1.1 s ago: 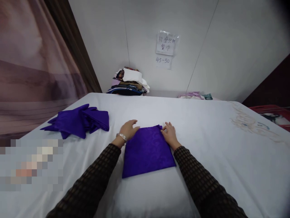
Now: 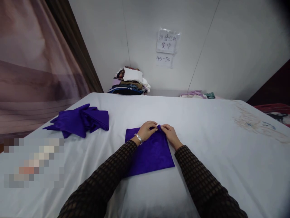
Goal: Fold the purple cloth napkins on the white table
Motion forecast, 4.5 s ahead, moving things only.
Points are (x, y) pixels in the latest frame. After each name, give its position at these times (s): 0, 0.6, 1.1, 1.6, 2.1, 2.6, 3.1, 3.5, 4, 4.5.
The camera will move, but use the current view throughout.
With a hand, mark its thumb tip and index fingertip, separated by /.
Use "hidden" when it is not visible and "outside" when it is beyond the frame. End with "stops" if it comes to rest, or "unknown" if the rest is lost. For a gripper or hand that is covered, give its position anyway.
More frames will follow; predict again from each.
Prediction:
left hand: (157, 129)/(158, 129) (158, 128)/(158, 128) (158, 126)/(158, 126) (158, 123)/(158, 124) (153, 119)/(153, 119) stops
right hand: (161, 127)/(160, 129) (161, 127)/(160, 128) (159, 128)/(159, 128) (159, 129)/(158, 125) (162, 132)/(161, 127) (161, 133)/(159, 126) (153, 136)/(155, 127) (171, 155)/(171, 143) (161, 149)/(161, 137) (148, 130)/(150, 122)

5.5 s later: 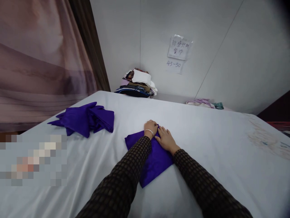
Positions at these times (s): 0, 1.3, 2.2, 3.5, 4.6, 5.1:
left hand: (157, 125)/(157, 126) (131, 140)/(128, 140) (128, 141)/(128, 142) (127, 141)/(128, 137) (127, 141)/(129, 141) (127, 142)/(129, 141)

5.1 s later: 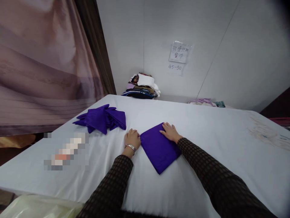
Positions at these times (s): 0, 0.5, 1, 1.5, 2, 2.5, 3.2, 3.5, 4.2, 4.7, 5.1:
purple cloth napkin: (161, 146) (161, 146) (161, 146) (161, 146) (161, 146) (163, 143) (162, 142) (165, 145) (173, 150) (171, 152) (171, 152)
left hand: (139, 137)/(140, 137) (147, 138)/(149, 133) stops
right hand: (160, 130)/(161, 125) (159, 130)/(160, 125) (159, 131)/(160, 125) (156, 133)/(158, 125) (159, 131)/(161, 125) (157, 155)/(158, 142) (178, 144)/(177, 137) (194, 143)/(191, 138) (199, 164)/(192, 152) (179, 180)/(176, 161) (179, 182)/(174, 164)

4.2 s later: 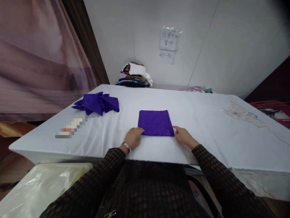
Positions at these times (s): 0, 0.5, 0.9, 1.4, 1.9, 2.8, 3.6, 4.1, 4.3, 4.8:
left hand: (140, 137)/(146, 131) (162, 149)/(156, 135) (146, 144)/(139, 134) (155, 135)/(149, 126) (153, 121)/(146, 115) (150, 118)/(144, 114) unknown
right hand: (176, 133)/(172, 126) (160, 143)/(159, 132) (159, 144)/(157, 134) (159, 145)/(157, 134) (155, 122)/(158, 116) (155, 121)/(158, 115) (154, 117)/(157, 111) (153, 119)/(156, 113) (155, 124)/(158, 117) (157, 121)/(160, 116)

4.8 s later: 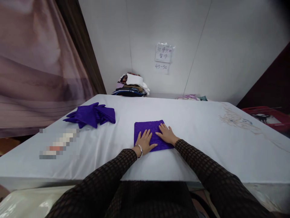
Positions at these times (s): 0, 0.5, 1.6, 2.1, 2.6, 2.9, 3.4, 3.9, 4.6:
left hand: (157, 143)/(153, 132) (155, 144)/(151, 134) (158, 159)/(154, 144) (158, 158)/(153, 144) (146, 145)/(142, 135) (145, 144)/(140, 136) (145, 144)/(141, 137) (145, 144)/(141, 137) (140, 124)/(138, 122)
right hand: (156, 132)/(158, 126) (157, 125)/(160, 120) (152, 164)/(151, 147) (170, 160)/(170, 145) (165, 126)/(166, 125) (161, 122)/(163, 125) stops

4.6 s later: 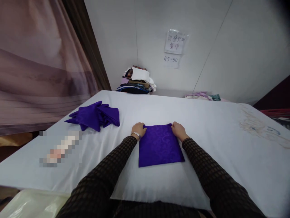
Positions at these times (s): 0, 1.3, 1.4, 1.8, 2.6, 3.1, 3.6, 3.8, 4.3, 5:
left hand: (146, 128)/(145, 125) (145, 124)/(146, 120) (144, 124)/(145, 121) (144, 124)/(145, 124) (143, 124)/(144, 124) (143, 124)/(144, 123) (166, 137)/(161, 127) (155, 133)/(150, 125) (150, 131)/(145, 124) (150, 130)/(145, 124)
right hand: (172, 127)/(172, 127) (148, 123)/(145, 120) (148, 123)/(146, 119) (157, 132)/(156, 125) (147, 133)/(148, 125) (164, 131)/(165, 124) (164, 131)/(165, 124) (164, 131)/(165, 124) (155, 130)/(157, 123) (176, 130)/(176, 126)

